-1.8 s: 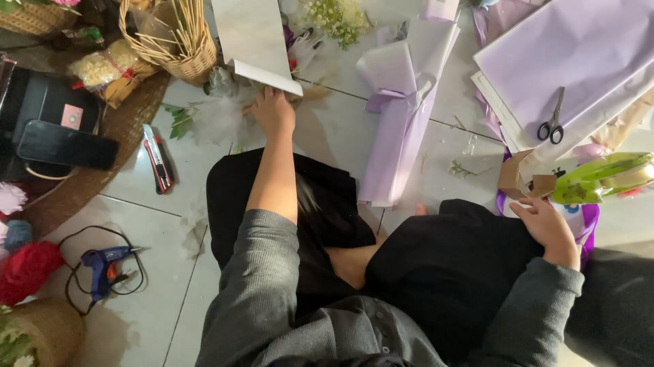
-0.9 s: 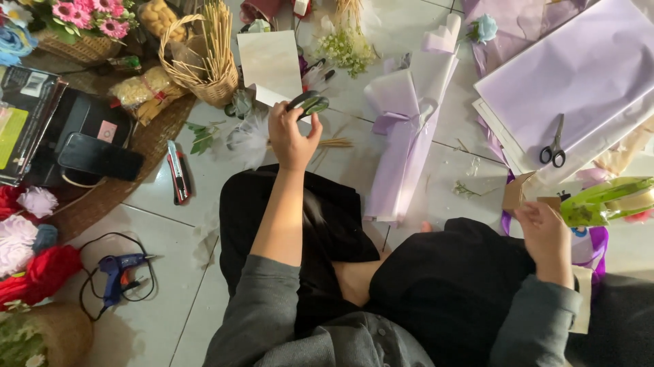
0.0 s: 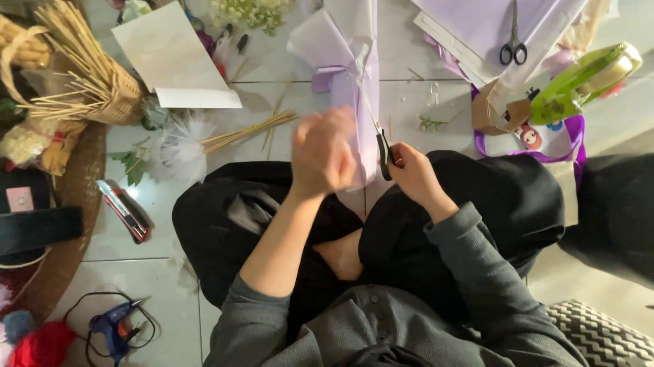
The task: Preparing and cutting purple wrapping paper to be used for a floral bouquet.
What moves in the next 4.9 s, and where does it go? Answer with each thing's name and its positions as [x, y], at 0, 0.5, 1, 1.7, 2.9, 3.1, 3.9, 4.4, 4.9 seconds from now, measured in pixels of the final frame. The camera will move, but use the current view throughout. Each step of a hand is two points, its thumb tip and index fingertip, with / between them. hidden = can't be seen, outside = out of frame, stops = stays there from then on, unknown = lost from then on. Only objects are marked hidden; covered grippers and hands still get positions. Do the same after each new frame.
large black and green scissors: [379, 140] [373, 131] [372, 124] [371, 125] [404, 111] [430, 104] [397, 124] [393, 121] [398, 112]
bouquet wrapped in purple paper: [347, 82] [345, 84] [345, 83] [344, 82] [350, 74] stops
left hand: [346, 146]/[351, 126] [361, 117]/[356, 90] [364, 120]/[358, 94] [362, 118]/[354, 92] [363, 79]/[358, 66] [360, 73]/[360, 70] [363, 85]/[361, 71] [366, 91]/[367, 73] [371, 92]/[371, 74]
right hand: [387, 164]/[391, 159] [376, 139]/[373, 161] [375, 131]/[370, 154] [369, 137]/[372, 153] [395, 123]/[392, 138] [420, 116]/[414, 131] [395, 128]/[388, 152] [387, 125]/[385, 148] [391, 117]/[387, 142]

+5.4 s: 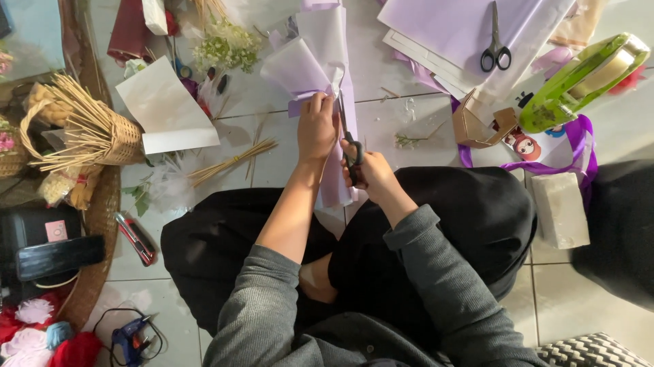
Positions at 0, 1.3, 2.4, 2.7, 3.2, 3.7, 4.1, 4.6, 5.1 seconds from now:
large black and green scissors: [347, 139] [362, 98] [353, 104] [354, 104] [379, 101] [389, 114] [350, 146] [336, 139] [336, 136]
bouquet wrapped in purple paper: [325, 98] [326, 92] [326, 87] [326, 87] [320, 93] [315, 97] stops
left hand: [336, 115]/[332, 100] [334, 96]/[330, 102] [335, 91]/[333, 93] [337, 91]/[336, 92] [335, 94]/[335, 96] [326, 98]/[326, 95] [330, 121]/[325, 107] stops
right hand: [341, 141]/[343, 164] [346, 126]/[363, 120] [356, 135]/[361, 130] [358, 134]/[362, 129] [365, 116]/[371, 124] [394, 128]/[403, 126] [342, 158]/[352, 161] [328, 154]/[342, 165] [331, 146]/[337, 161]

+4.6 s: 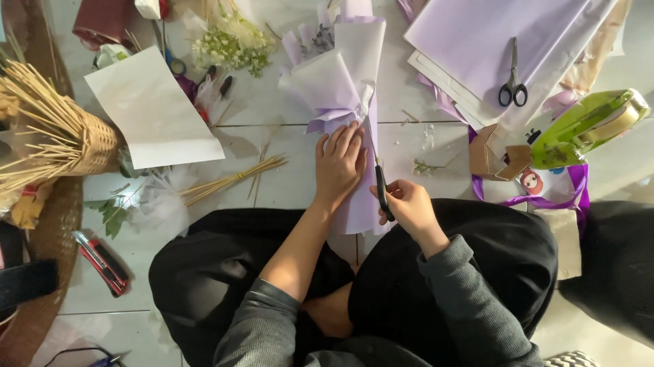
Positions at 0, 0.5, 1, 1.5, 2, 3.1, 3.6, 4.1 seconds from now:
large black and green scissors: [378, 171] [376, 167] [376, 162] [375, 157] [387, 146] [438, 117] stops
bouquet wrapped in purple paper: [345, 116] [344, 117] [341, 116] [340, 115] [341, 116] [360, 114] stops
left hand: [366, 147]/[363, 128] [364, 146]/[361, 129] [360, 147]/[359, 128] [356, 145]/[358, 128] [361, 146]/[358, 129] [385, 148]/[382, 134] [406, 127]/[394, 124] [391, 131]/[389, 128]
right hand: [371, 189]/[380, 198] [372, 178]/[373, 192] [373, 171]/[373, 189] [365, 169]/[370, 183] [379, 155]/[379, 171] [401, 112]/[408, 116] [404, 108]/[403, 109] [407, 113]/[404, 112]

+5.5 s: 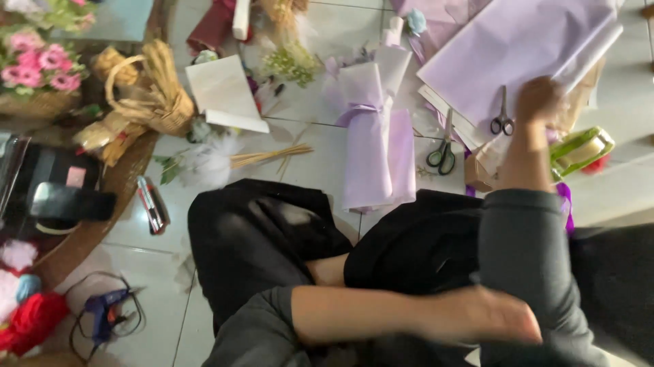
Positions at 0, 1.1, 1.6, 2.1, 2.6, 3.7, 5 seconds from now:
white wrapping paper sheet: [225, 94] [225, 94] [297, 180] [318, 227] [377, 118] [317, 156] [321, 130]
left hand: [529, 331]/[536, 342] [232, 126]/[240, 101] [275, 251]/[278, 253] [284, 252]/[257, 229] [273, 136]/[261, 114] [270, 149]/[262, 162] [285, 166]/[284, 157]
right hand: [542, 81]/[554, 80] [519, 190]/[522, 192] [329, 209]/[300, 214] [314, 242]/[329, 209] [373, 147]/[417, 102] [308, 175]/[323, 158] [317, 168]/[327, 153]

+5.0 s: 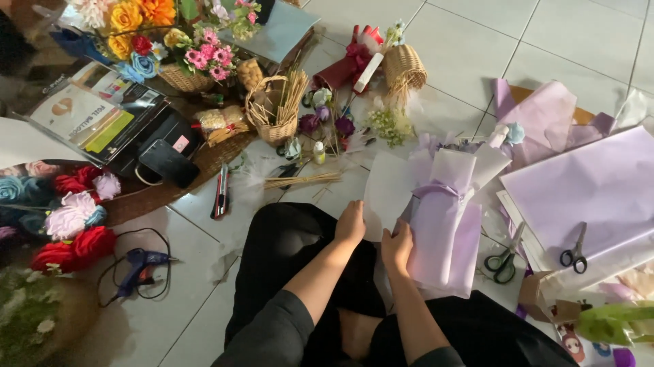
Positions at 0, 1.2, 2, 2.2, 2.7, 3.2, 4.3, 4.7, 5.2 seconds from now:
white wrapping paper sheet: [388, 194] [389, 197] [374, 195] [377, 193] [379, 192] [377, 195] [376, 188] [378, 192] [387, 194]
left hand: [359, 217]/[361, 208] [369, 228]/[369, 221] [343, 221]/[333, 214] [358, 224]/[351, 211] [368, 234]/[371, 232] [356, 219]/[352, 209] [375, 232]/[368, 217] [358, 216]/[353, 210] [371, 217]/[374, 208]
right hand: [386, 231]/[399, 221] [384, 239]/[395, 221] [381, 236]/[388, 217] [380, 236]/[386, 215] [379, 237]/[384, 219] [388, 238]/[393, 223] [378, 227]/[388, 214] [391, 232]/[398, 216] [389, 231]/[398, 214]

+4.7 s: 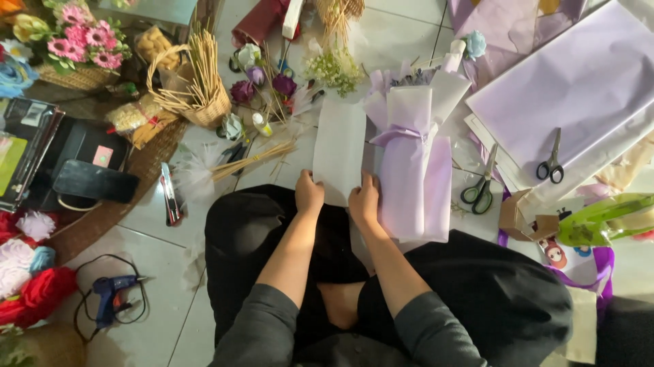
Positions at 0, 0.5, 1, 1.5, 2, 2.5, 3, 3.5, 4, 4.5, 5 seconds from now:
white wrapping paper sheet: [339, 148] [349, 146] [347, 139] [346, 136] [346, 140] [342, 126] [336, 140] [338, 165] [331, 169] stops
left hand: [319, 183]/[313, 177] [330, 181]/[332, 171] [335, 183]/[337, 173] [335, 181]/[340, 170] [336, 188]/[336, 170] [328, 160]/[326, 140] [314, 168]/[314, 152] [318, 185]/[306, 171] [257, 172]/[244, 150] [117, 216]/[107, 188] [250, 180]/[243, 168]
right hand: [358, 190]/[362, 171] [356, 189]/[361, 168] [347, 182]/[353, 163] [349, 181]/[354, 164] [354, 189]/[358, 167] [352, 174]/[357, 151] [359, 175]/[360, 160] [359, 193]/[362, 178] [347, 196]/[352, 177] [348, 198]/[354, 182] [347, 194]/[360, 178]

